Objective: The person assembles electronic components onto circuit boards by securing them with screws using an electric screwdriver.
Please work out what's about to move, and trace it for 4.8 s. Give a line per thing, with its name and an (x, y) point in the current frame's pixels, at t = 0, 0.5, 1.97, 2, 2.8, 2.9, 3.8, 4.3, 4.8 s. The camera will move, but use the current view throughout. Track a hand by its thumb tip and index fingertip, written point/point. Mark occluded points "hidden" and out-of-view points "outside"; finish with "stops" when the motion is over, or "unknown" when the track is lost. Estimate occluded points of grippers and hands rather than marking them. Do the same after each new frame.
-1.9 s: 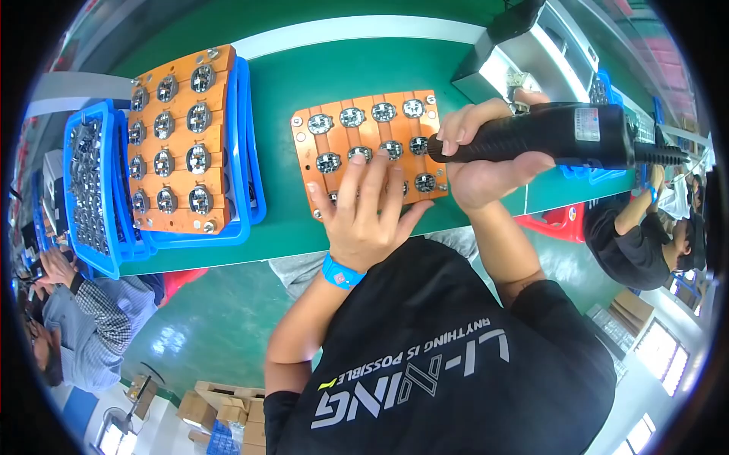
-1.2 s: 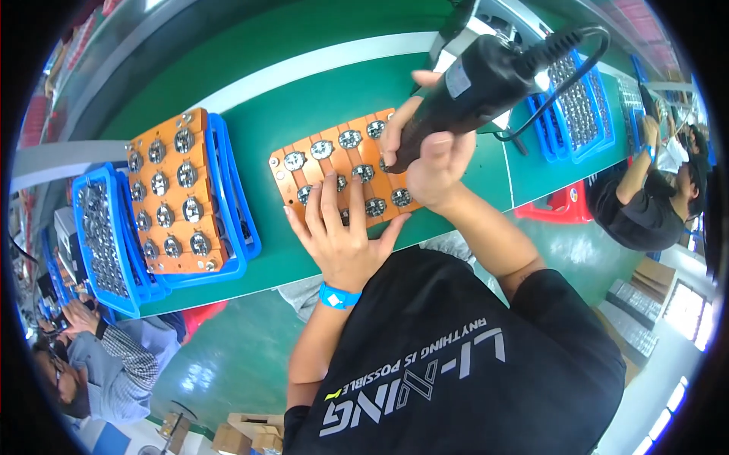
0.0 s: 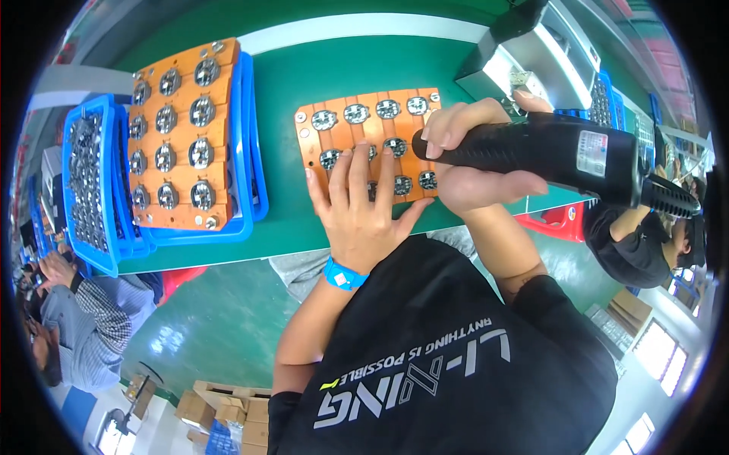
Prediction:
black electric screwdriver: (541, 150) (514, 111) (579, 96) (572, 88) (530, 104) (525, 100) (638, 126) (602, 96) (529, 127)
orange fixture plate with round circuit boards: (374, 149) (376, 150) (394, 140) stops
left hand: (424, 196)/(387, 154) (427, 199)/(387, 155) (396, 117)/(397, 75) (395, 117)/(399, 77) (391, 126)/(397, 87) (390, 125)/(396, 86) (372, 122)/(367, 90) (356, 133)/(364, 94) (366, 136)/(380, 84)
right hand: (553, 208)/(517, 78) (504, 150)/(466, 65) (630, 154)/(565, 34) (623, 139)/(537, 20) (575, 157)/(495, 50) (565, 150)/(486, 49) (657, 172)/(627, 98) (645, 122)/(632, 76) (567, 202)/(510, 54)

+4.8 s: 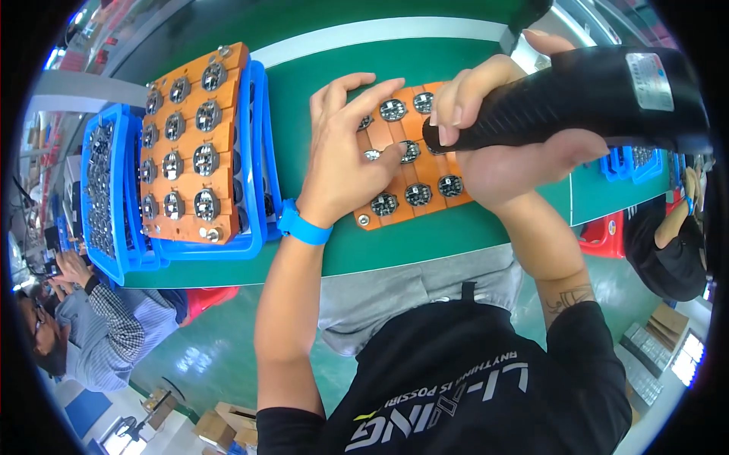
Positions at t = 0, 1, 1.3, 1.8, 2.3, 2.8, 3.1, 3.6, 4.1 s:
black electric screwdriver: (569, 102) (490, 41) (465, 25) (664, 87) (629, 63) (525, 61) (506, 58) (503, 52) (511, 39)
left hand: (392, 147)/(401, 87) (396, 146)/(397, 108) (388, 147)/(397, 98) (381, 151)/(395, 98) (384, 150)/(399, 98) (387, 145)/(400, 92) (388, 145)/(399, 93) (386, 144)/(397, 95) (383, 136)/(378, 91)
right hand: (623, 191)/(530, 22) (469, 83)/(424, 21) (419, 61)/(427, 23) (690, 118)/(653, 41) (665, 72)/(617, 15) (529, 77)/(479, 46) (532, 114)/(445, 15) (497, 112)/(430, 27) (523, 100)/(461, 2)

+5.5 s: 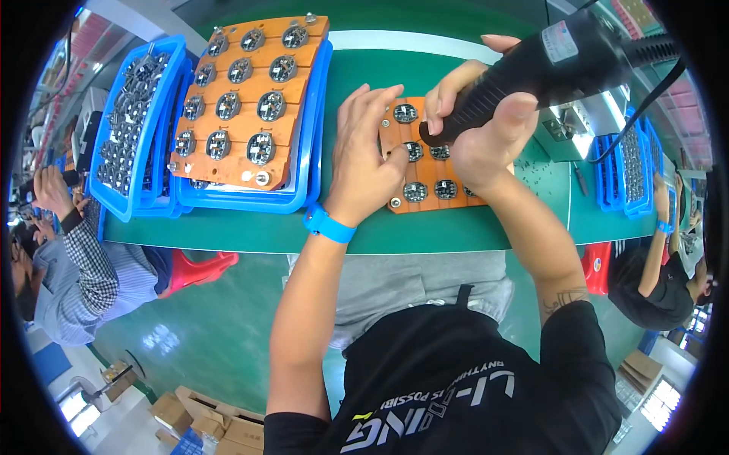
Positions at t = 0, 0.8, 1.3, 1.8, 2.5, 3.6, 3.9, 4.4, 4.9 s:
black electric screwdriver: (530, 75) (480, 53) (648, 98) (628, 100) (492, 57) (667, 116) (652, 117) (616, 108) (596, 100)
orange fixture plate with round circuit boards: (441, 151) (446, 151) (447, 149) (448, 150) (441, 153) (452, 151) (458, 158) (455, 167) (450, 169)
left hand: (393, 146)/(403, 93) (392, 147)/(408, 98) (383, 147)/(395, 99) (383, 149)/(393, 102) (389, 149)/(394, 100) (470, 113)/(475, 98) (467, 121)/(479, 105) (465, 148)/(480, 141) (470, 158)/(478, 143)
right hand: (539, 109)/(478, 35) (431, 79)/(441, 44) (675, 102)/(647, 74) (652, 100)/(617, 66) (503, 54)/(439, 35) (691, 158)/(672, 87) (666, 112)/(635, 66) (647, 119)/(570, 113) (607, 121)/(564, 66)

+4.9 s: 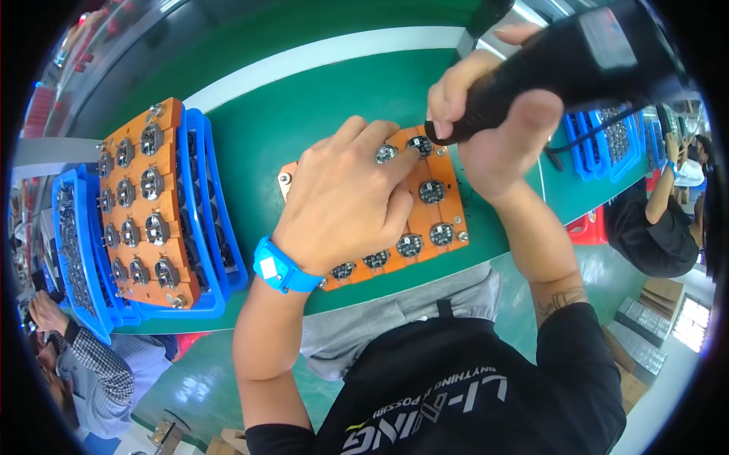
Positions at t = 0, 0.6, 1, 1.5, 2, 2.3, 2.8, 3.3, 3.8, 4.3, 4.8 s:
black electric screwdriver: (552, 73) (609, 92) (619, 74) (563, 84) (504, 63) (505, 59) (630, 89) (597, 63) (539, 82) (527, 73) (523, 70)
orange fixture plate with round circuit boards: (376, 205) (385, 204) (390, 201) (386, 203) (380, 205) (392, 208) (385, 205) (384, 207) stops
left hand: (396, 185)/(405, 160) (389, 179)/(402, 158) (385, 178)/(402, 157) (382, 182)/(398, 159) (377, 183)/(394, 154) (370, 180)/(377, 158) (376, 165)/(373, 159) stops
right hand: (576, 111)/(492, 28) (662, 157)/(551, 18) (662, 116)/(663, 58) (638, 118)/(539, 26) (520, 57)/(465, 28) (450, 71)/(431, 42) unknown

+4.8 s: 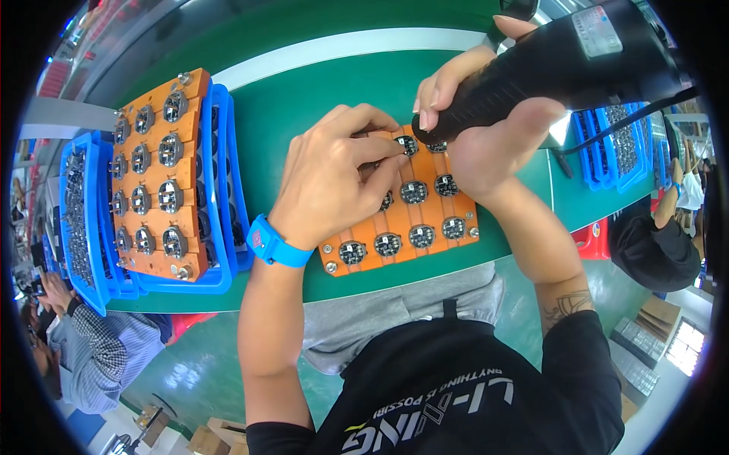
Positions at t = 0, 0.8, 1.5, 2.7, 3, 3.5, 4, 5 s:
black electric screwdriver: (541, 71) (612, 89) (645, 107) (615, 86) (580, 77) (547, 80) (548, 90) (655, 98)
left hand: (391, 160)/(394, 150) (405, 161)/(406, 147) (395, 154)/(395, 152) (385, 83)/(402, 77) (364, 144)/(384, 140) (369, 161)/(389, 149) (369, 163)/(388, 152) (366, 158)/(383, 146)
right hand: (586, 123)/(487, 18) (639, 119)/(605, 33) (676, 146)/(649, 63) (647, 132)/(587, 39) (598, 124)/(522, 60) (562, 140)/(503, 12) (548, 156)/(500, 20) (689, 138)/(651, 53)

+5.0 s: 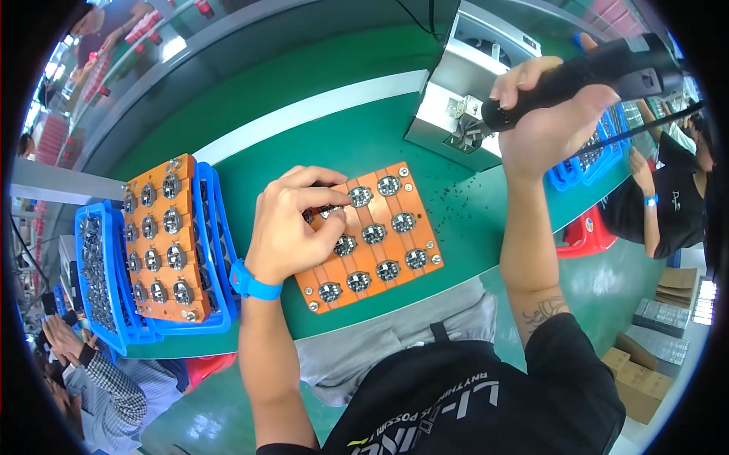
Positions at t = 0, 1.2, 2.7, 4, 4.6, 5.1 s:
black electric screwdriver: (581, 80) (428, 107) (568, 83) (405, 125) (405, 103) (573, 74)
orange fixture plate with round circuit boards: (359, 239) (360, 238) (360, 239) (364, 246) (376, 242) (362, 245)
left hand: (330, 210)/(343, 197) (344, 190)/(338, 185) (309, 189)/(315, 185) (343, 204)/(343, 185) (340, 208)/(340, 189) (333, 209)/(339, 188)
right hand: (624, 104)/(572, 32) (440, 160)/(387, 68) (611, 98)/(562, 31) (397, 185)/(363, 84) (384, 152)/(364, 75) (617, 77)/(565, 25)

